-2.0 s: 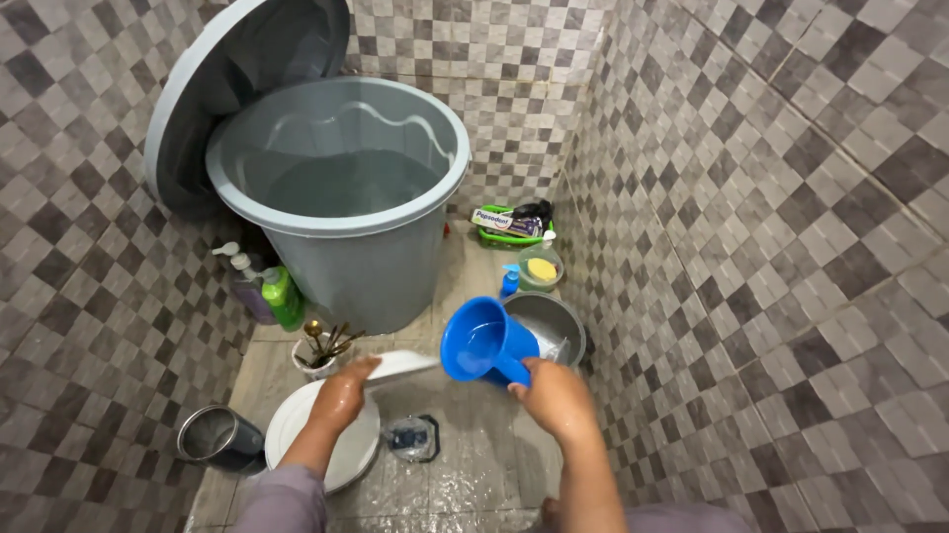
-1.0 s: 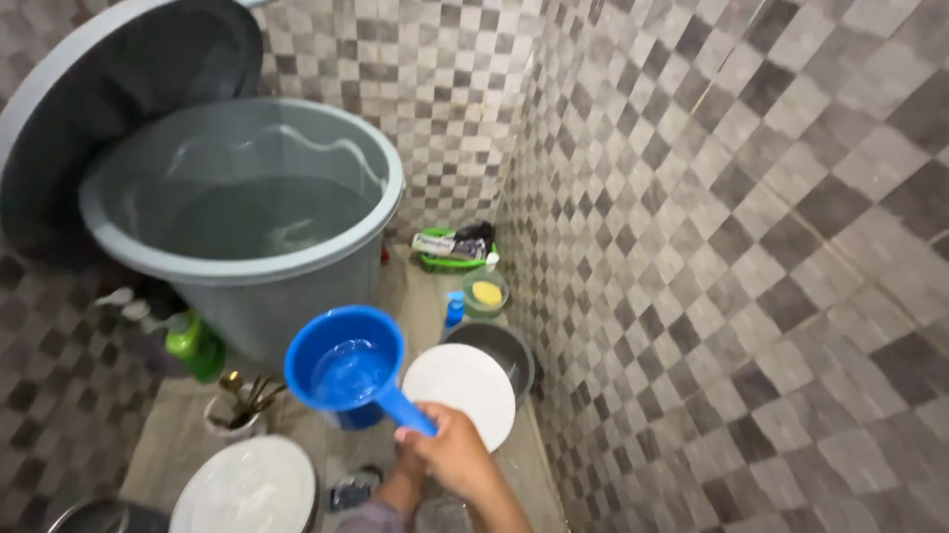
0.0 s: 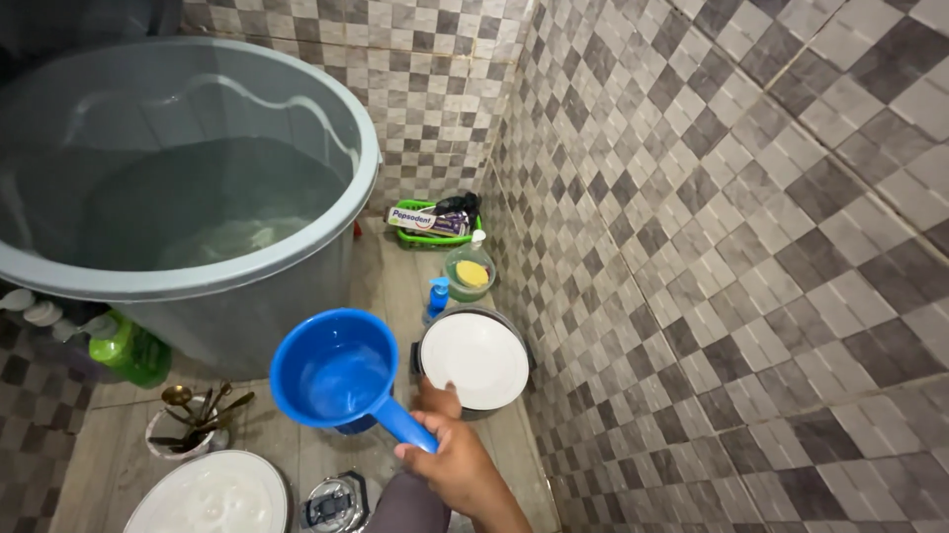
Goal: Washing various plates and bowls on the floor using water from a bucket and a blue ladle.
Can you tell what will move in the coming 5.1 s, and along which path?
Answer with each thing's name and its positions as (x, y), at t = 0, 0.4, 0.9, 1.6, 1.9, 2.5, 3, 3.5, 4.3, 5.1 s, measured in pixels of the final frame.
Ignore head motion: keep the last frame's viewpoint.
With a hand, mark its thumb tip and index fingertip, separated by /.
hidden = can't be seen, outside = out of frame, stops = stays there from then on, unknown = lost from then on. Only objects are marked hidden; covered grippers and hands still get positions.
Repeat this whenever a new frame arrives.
blue plastic water ladle: (338, 373) (331, 374) (316, 382) (299, 413) (295, 455) outside outside outside (208, 528) (216, 516)
white plate: (474, 360) (459, 361) (433, 367) (434, 388) stops
white plate: (209, 502) (209, 502) (209, 502) (209, 502) (209, 502) outside outside outside outside outside
left hand: (420, 480)/(416, 466) (416, 467)/(407, 451) (421, 374)/(412, 361) (310, 507)/(273, 483) outside outside outside outside outside/(231, 532) (193, 526)/(220, 518)
right hand: (399, 452)/(400, 427) (393, 457)/(391, 434) (388, 452)/(384, 429) (366, 477)/(368, 458) (362, 510)/(367, 492) outside outside outside outside outside

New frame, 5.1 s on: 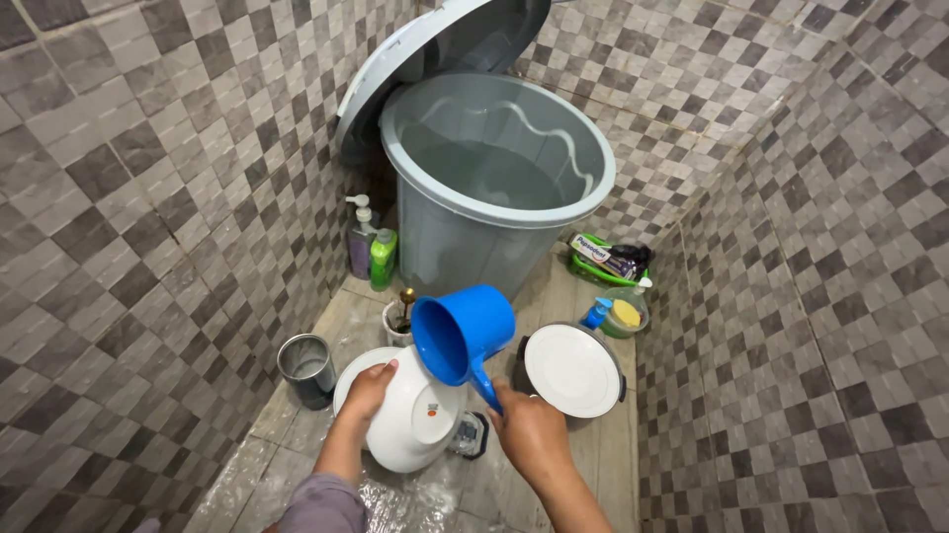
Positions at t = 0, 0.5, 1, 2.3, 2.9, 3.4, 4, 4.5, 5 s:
blue plastic water ladle: (463, 335) (446, 337) (492, 266) (456, 197) (473, 133) (512, 213) (474, 339) (455, 349) (457, 353)
white plate: (415, 412) (415, 397) (411, 372) (414, 350) (414, 361) (427, 348) (410, 349) (402, 355) (404, 360)
left hand: (395, 362)/(403, 371) (372, 354)/(385, 356) (358, 340)/(374, 343) (397, 348)/(398, 348) (398, 345)/(402, 349) (400, 333)/(411, 333) (392, 331)/(407, 334) (399, 356)/(406, 352) (399, 362)/(406, 358)
right hand: (489, 412)/(496, 386) (483, 421)/(483, 393) (535, 358)/(534, 339) (488, 204)/(501, 214) (542, 150)/(537, 173) (593, 263)/(593, 281) (532, 399)/(525, 386) (511, 408)/(511, 395) (510, 412)/(512, 398)

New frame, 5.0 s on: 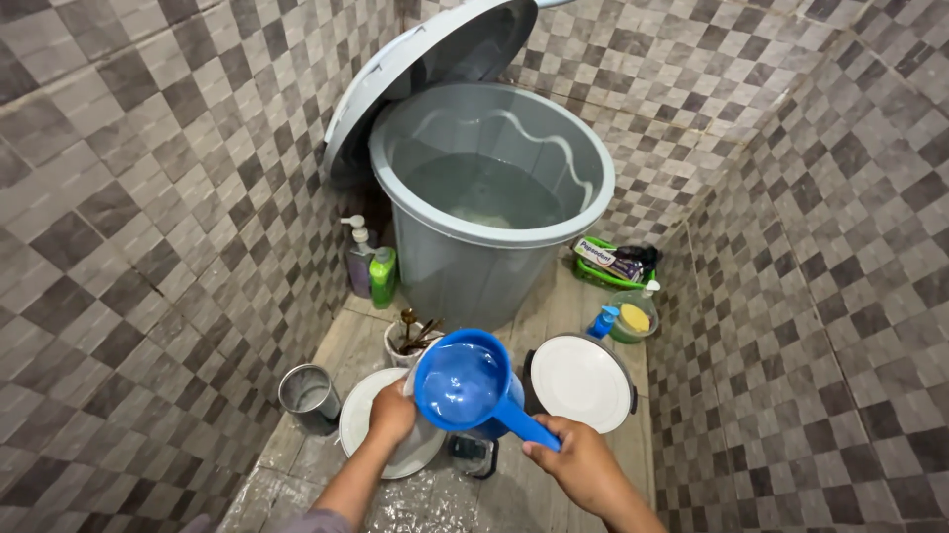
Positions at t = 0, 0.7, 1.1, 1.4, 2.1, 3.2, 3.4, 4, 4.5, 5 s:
blue plastic water ladle: (469, 385) (471, 391) (457, 404) (500, 380) (560, 360) (579, 338) (587, 332) (596, 325) (591, 328) (580, 333)
white plate: (417, 388) (385, 384) (382, 385) (419, 399) (433, 381) (534, 419) (569, 411) (582, 386) (580, 388) (598, 390)
left hand: (412, 389)/(419, 383) (409, 414)/(412, 414) (408, 422)/(414, 411) (416, 394)/(414, 390) (398, 367)/(400, 364) (507, 455)/(523, 449) (544, 451)/(556, 442) (570, 422)/(580, 414) (569, 421)/(579, 412) (573, 423)/(586, 409)
right hand: (526, 446)/(527, 430) (526, 449)/(530, 428) (531, 452)/(530, 442) (555, 426)/(557, 414) (642, 430)/(629, 417) (652, 422)/(635, 407) (664, 421)/(647, 406) (671, 416)/(652, 395) (668, 417)/(652, 398) (663, 423)/(648, 404)

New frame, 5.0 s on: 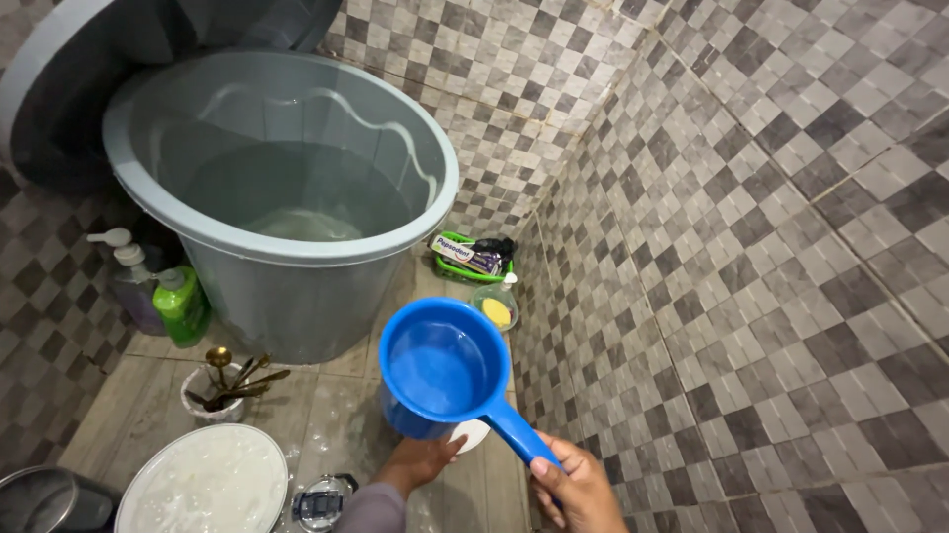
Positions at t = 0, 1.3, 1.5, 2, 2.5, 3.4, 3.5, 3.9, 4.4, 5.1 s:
blue plastic water ladle: (443, 367) (379, 436) (374, 436) (372, 453) (362, 487) (380, 486) (381, 488) (376, 493) (397, 476) (403, 494)
white plate: (467, 434) (457, 481) stops
white plate: (203, 487) (203, 487) (215, 507) (272, 511) (283, 520) (309, 528) (307, 523) (311, 513) (302, 517) (288, 506)
left hand: (453, 455)/(467, 435) outside/(255, 520) outside (276, 498)/(276, 491) (289, 466)/(296, 470) (303, 466)/(318, 466) (303, 466)/(317, 463) (314, 472)/(322, 467) (298, 468)/(304, 463) (330, 525)/(338, 512)
right hand: (537, 461)/(522, 437) (475, 495)/(460, 477) (469, 496)/(455, 477) (462, 504)/(450, 488) outside/(440, 514) outside/(447, 511) outside/(450, 516) outside/(447, 518) (454, 529)/(462, 496) outside/(466, 527)

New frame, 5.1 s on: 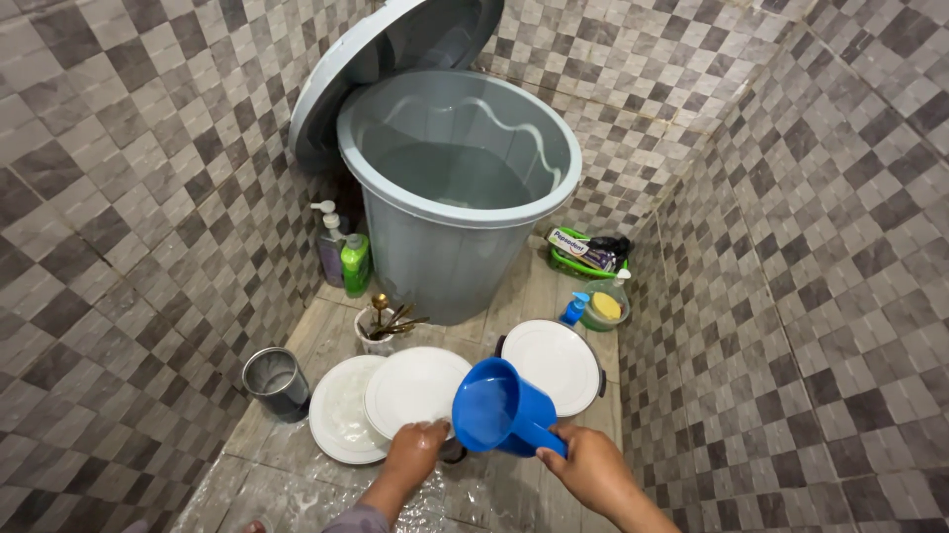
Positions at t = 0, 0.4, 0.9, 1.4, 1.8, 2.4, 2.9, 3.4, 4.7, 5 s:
blue plastic water ladle: (501, 409) (483, 419) (500, 411) (498, 421) (515, 395) (521, 387) (522, 382) (558, 327) (573, 322) (554, 332)
white plate: (420, 394) (419, 398) (421, 399) (417, 399) (429, 398) (439, 412) (397, 391) (479, 367) (556, 353) (569, 359)
left hand: (436, 438)/(443, 431) (432, 447)/(436, 447) (435, 443)/(448, 427) (431, 440)/(442, 426) (439, 420)/(443, 407) (418, 399)/(422, 396) (379, 380)/(380, 377) (469, 393)/(467, 385) (560, 407)/(558, 384) (544, 399)/(541, 372)
right hand: (540, 454)/(550, 446) (535, 459)/(540, 447) (545, 453)/(554, 445) (542, 458)/(549, 453) (548, 442)/(561, 422) (554, 437)/(567, 417) (582, 425)/(588, 417) (639, 403)/(630, 393) (662, 408)/(653, 394) (643, 412)/(633, 398)

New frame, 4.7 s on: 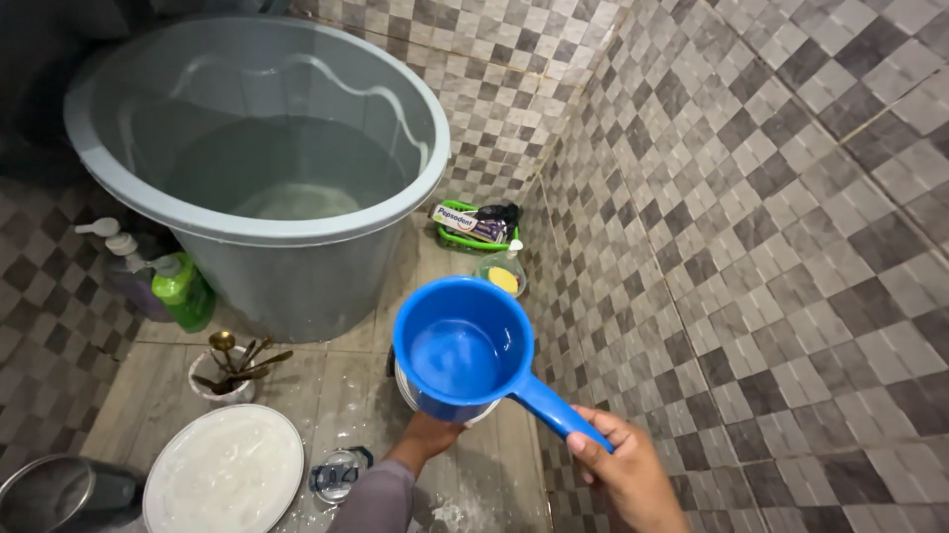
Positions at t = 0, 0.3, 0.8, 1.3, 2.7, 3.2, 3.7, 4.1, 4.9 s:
blue plastic water ladle: (463, 348) (442, 365) (405, 407) (369, 451) (360, 445) (375, 431) (362, 454) (366, 436) (362, 403)
white plate: (224, 474) (224, 474) (224, 474) (224, 474) (333, 495) (329, 481) (297, 458) (306, 468) (302, 453)
left hand: (471, 422)/(466, 393) (453, 419)/(445, 386) (286, 505)/(281, 480) (287, 525)/(282, 499) (330, 444)/(334, 440) (339, 470)/(334, 452) (344, 488)/(348, 483) (349, 505)/(359, 489) (324, 494)/(343, 467)
right hand: (573, 438)/(562, 414) (553, 448)/(542, 424) (513, 468)/(507, 451) (469, 496)/(466, 482) outside/(423, 502) (437, 522)/(440, 476) outside/(430, 498) outside/(432, 487) (461, 502)/(447, 477)

